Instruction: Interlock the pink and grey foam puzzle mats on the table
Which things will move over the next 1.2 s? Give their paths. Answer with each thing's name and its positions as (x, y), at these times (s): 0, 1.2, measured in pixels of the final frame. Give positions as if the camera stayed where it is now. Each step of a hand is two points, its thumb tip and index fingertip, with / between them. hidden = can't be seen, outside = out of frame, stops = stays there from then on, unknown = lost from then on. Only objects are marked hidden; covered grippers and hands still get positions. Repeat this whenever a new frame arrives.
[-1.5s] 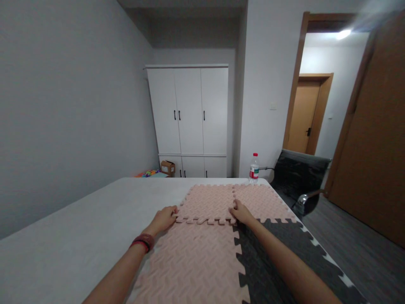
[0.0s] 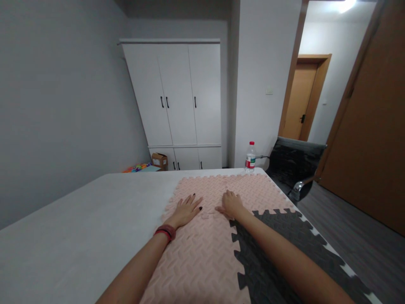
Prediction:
left hand: (201, 208)/(202, 199) (196, 204)/(191, 194)
right hand: (215, 206)/(221, 196) (268, 198)/(272, 192)

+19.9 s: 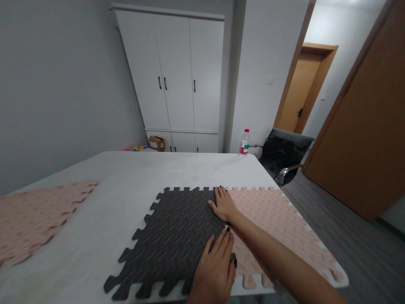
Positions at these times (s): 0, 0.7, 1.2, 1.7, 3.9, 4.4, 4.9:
grey foam puzzle mat: (180, 230) (180, 230) (180, 230) (184, 228) (186, 223) stops
pink foam puzzle mat: (272, 226) (272, 226) (272, 226) (268, 227) (260, 217) stops
pink foam puzzle mat: (33, 216) (33, 216) (33, 216) (33, 216) (187, 131) (249, 170) (245, 168)
left hand: (232, 262)/(237, 238) (231, 263)/(236, 239) (232, 269)/(237, 241) (153, 214)/(153, 205) (168, 162)/(165, 161) (231, 184)/(229, 182) (230, 186)/(226, 183)
right hand: (208, 201)/(216, 188) (227, 213)/(222, 203) (230, 219)/(224, 208) (288, 207)/(286, 198) (271, 175)/(260, 175) (273, 180)/(274, 178) (269, 180)/(268, 178)

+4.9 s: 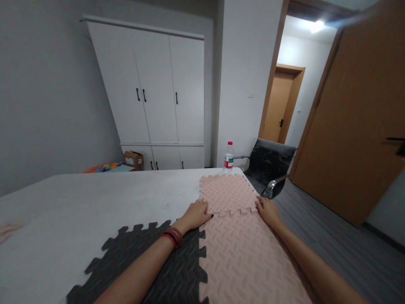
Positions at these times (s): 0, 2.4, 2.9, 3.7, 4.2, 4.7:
pink foam puzzle mat: (228, 193) (218, 200) stops
pink foam puzzle mat: (6, 231) (6, 231) outside (162, 203) stops
right hand: (257, 202)/(257, 198) (247, 212)/(247, 203) (238, 207)/(238, 200) (195, 210)/(197, 203) (189, 216)/(194, 208) (189, 218)/(194, 209)

